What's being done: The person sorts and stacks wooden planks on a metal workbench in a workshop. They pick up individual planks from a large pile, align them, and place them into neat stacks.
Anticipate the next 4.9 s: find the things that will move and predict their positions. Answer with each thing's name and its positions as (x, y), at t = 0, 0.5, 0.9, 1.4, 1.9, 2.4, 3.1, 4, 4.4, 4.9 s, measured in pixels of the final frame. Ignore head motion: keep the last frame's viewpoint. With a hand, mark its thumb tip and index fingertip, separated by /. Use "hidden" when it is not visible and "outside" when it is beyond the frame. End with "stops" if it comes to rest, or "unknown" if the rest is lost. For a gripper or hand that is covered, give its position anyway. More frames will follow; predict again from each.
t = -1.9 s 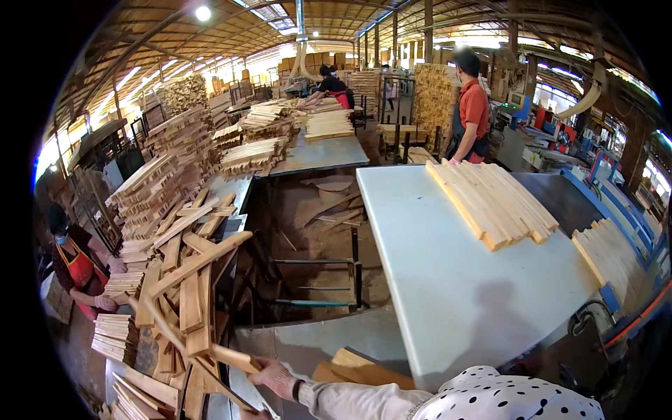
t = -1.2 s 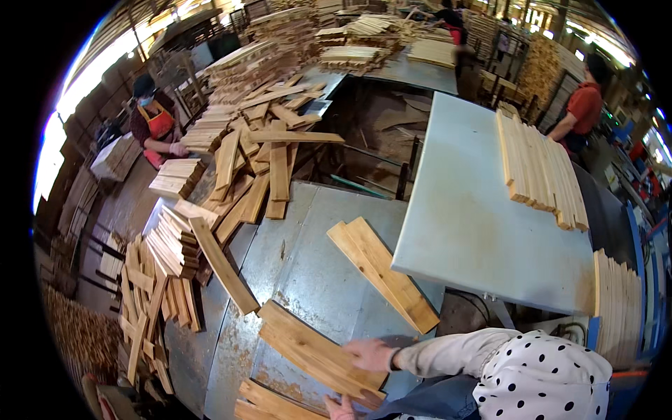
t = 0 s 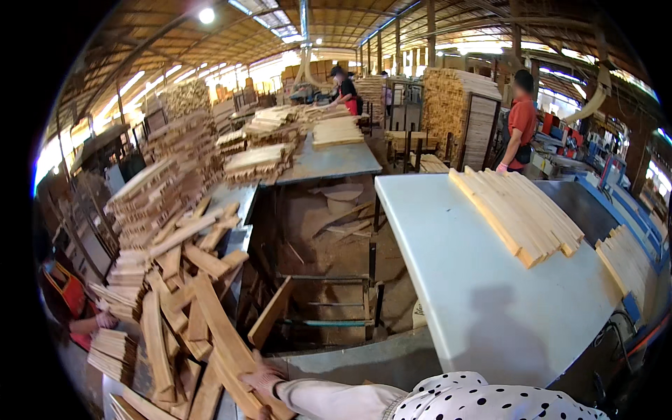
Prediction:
left hand: (269, 402)/(259, 398) outside outside unknown
right hand: (242, 375)/(257, 356) outside outside outside outside outside unknown

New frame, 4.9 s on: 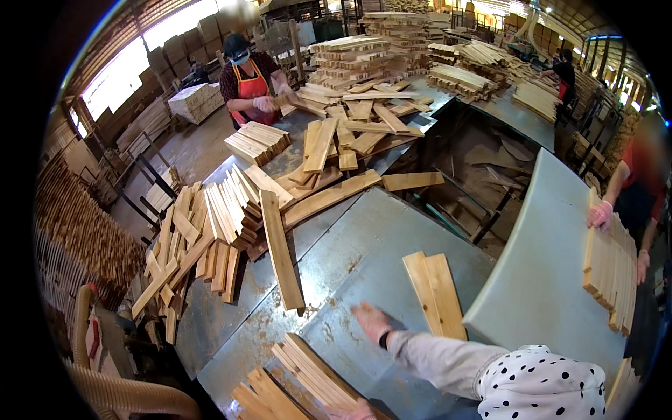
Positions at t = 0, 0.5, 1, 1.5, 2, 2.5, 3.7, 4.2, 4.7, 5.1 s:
bundle of edge-stacked wooden planks: (320, 378) (288, 362) (318, 382) (320, 379) (318, 377) hidden (331, 404) (336, 400) (332, 388) (322, 381)
tan wooden plank: (413, 181) (413, 181) (413, 181) (413, 181) (413, 181) (418, 180) (365, 355) (388, 372) (344, 381) hidden
pinkish wooden plank: (320, 145) (304, 162) (288, 219) (287, 408) hidden hidden (299, 400) stops
left hand: (361, 396)/(331, 397) (341, 379)/(311, 383) (372, 415)/(348, 408) (365, 399)/(329, 409) (362, 389)/(324, 396) (362, 352)/(325, 352) (387, 419)/(382, 402) outside/(356, 413) (378, 410)/(334, 414) (375, 413)/(340, 419)
right hand: (353, 307)/(358, 305) (299, 179)/(302, 184) (308, 274)/(303, 272) (349, 404)/(319, 408) (361, 249)/(379, 241) (396, 184)/(408, 190) outside/(395, 399) (422, 413)/(420, 393) (370, 394)/(370, 380) (278, 301)/(292, 275)

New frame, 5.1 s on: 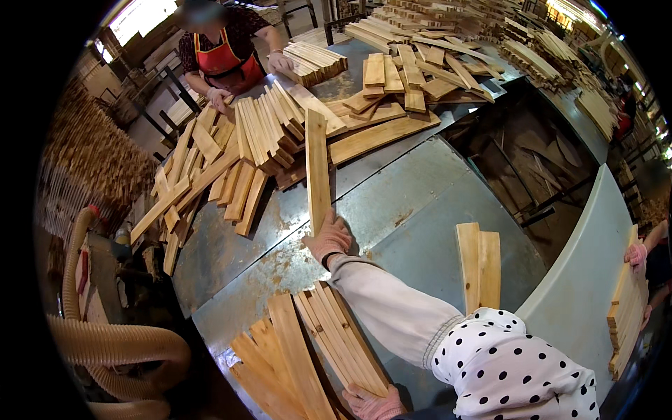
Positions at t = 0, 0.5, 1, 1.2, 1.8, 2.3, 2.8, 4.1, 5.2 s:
bundle of edge-stacked wooden planks: (341, 341) (346, 340) (347, 325) (350, 328) (343, 330) (343, 330) (343, 330) (343, 330) (358, 329)
light wooden plank: (317, 171) (376, 214) (389, 308) (366, 338) hidden hidden hidden hidden hidden
long golden wooden plank: (384, 134) (384, 134) (384, 134) (384, 134) (384, 134) (384, 134) (432, 161) (432, 308) (397, 321)
orange-tan wooden plank: hidden hidden hidden hidden hidden (388, 186) (406, 200) (445, 317) (408, 357)
pair of wooden planks: hidden (255, 204) (255, 204) (255, 204) (255, 204) (255, 204) (267, 162) (399, 328) (383, 369)
left hand: (388, 386)/(350, 386) (390, 386)/(347, 382) (387, 371)/(344, 367) (389, 374)/(341, 368) (381, 360)/(338, 354) (301, 302)/(266, 288) (270, 220)/(244, 205) (425, 389)/(404, 371) (366, 388)/(343, 382)
right hand: (309, 238)/(332, 210) (406, 278)/(393, 265) (424, 364)/(426, 342) (401, 394)/(398, 382) (311, 160)/(311, 144) (362, 190)/(373, 180) (416, 169)/(435, 157) (452, 325)/(427, 328) (410, 356)/(403, 347)

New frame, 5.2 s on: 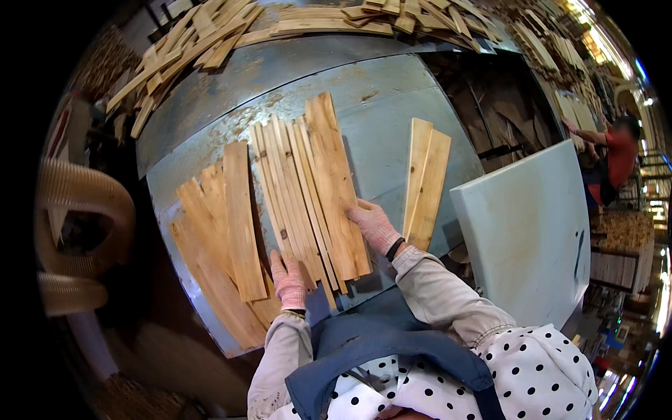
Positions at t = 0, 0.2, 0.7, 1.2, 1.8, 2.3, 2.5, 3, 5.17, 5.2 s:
bundle of edge-stacked wooden planks: (296, 205) (306, 200) (305, 208) (293, 211) (280, 199) stops
long golden wooden plank: (336, 187) (241, 187) (180, 246) stops
orange-tan wooden plank: (343, 201) (334, 205) (334, 211) (345, 207) (322, 193) (317, 197) (335, 200) (343, 236) hidden hidden
left hand: (294, 257)/(272, 251) (303, 277)/(287, 268) (289, 262)/(281, 254) (284, 259)/(272, 252) (345, 272)/(309, 238) (237, 295)/(202, 283) (266, 284)/(247, 264) (308, 274)/(313, 254) (306, 62)/(294, 50) (310, 66)/(295, 56)
right hand: (345, 205)/(339, 203) (271, 216)/(267, 220) (347, 223)/(340, 230) (361, 236)/(360, 231) (352, 248)/(346, 228) (336, 258)/(338, 246) (357, 249)/(360, 239) (378, 251)/(388, 219) (383, 47)/(378, 50) (373, 48)/(367, 52)

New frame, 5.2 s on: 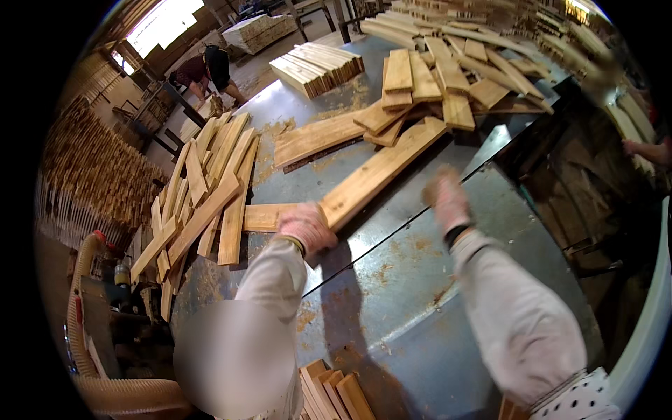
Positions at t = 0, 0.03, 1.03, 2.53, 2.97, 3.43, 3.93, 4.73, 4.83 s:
bundle of edge-stacked wooden planks: (334, 394) (334, 394) (334, 394) (334, 394) (374, 398) (372, 401) (369, 404) (387, 398) (386, 412)
knotty pale wooden plank: (383, 173) (382, 176) (414, 386) (461, 414) (458, 381) (448, 382) (448, 376) (297, 409) (280, 401)
left hand: (334, 242)/(311, 217) (342, 252)/(316, 230) outside outside outside outside outside outside outside
right hand: (444, 167)/(437, 172) (431, 177)/(423, 182) outside outside outside/(469, 413) outside/(459, 406) (458, 419)/(458, 405) outside/(298, 410) (272, 403)/(282, 369)

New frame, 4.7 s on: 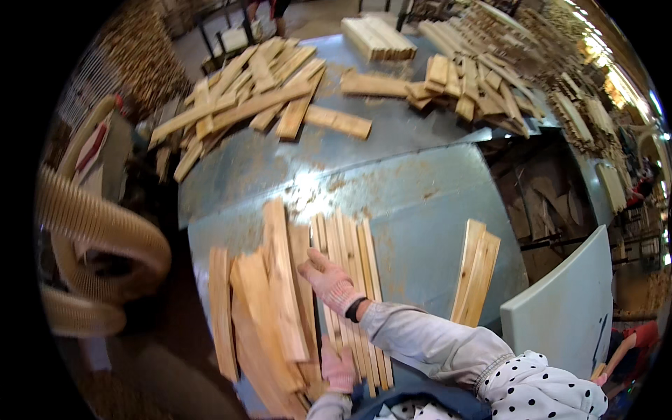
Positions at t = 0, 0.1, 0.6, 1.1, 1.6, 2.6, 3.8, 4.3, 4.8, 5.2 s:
bundle of edge-stacked wooden planks: (352, 299) (349, 313) (339, 301) (339, 301) (339, 301) (339, 301) (339, 301) (355, 298) (347, 309) (359, 282)
knotty pale wooden plank: (285, 281) (270, 268) stops
yellowish wooden plank: (338, 122) (338, 122) (319, 125) (375, 181) (349, 166) (349, 166) (366, 174) (401, 312) hidden hidden
brownish wooden plank: (262, 104) (262, 104) (262, 104) (295, 128) (292, 125) (404, 227) (456, 335) hidden hidden hidden
knotty wooden plank: (298, 105) (298, 105) (298, 105) (311, 130) (311, 124) (283, 268) (314, 288) (325, 311) hidden hidden
left hand: (345, 348)/(325, 335) (345, 349)/(322, 337) (305, 332)/(306, 330) (300, 142)/(278, 118) (323, 170)/(295, 156) (292, 337)/(299, 315) (331, 369)/(320, 342) (351, 383)/(335, 357) (326, 275)/(312, 282) (312, 252)/(329, 249)
right hand: (301, 268)/(313, 251) (305, 230)/(315, 210) (335, 143)/(345, 123) (397, 208)/(410, 184) (324, 139)/(328, 118) (442, 264)/(411, 267) (401, 217)/(408, 191) (411, 354)/(414, 342) (386, 248)/(395, 251) (441, 229)/(408, 224)

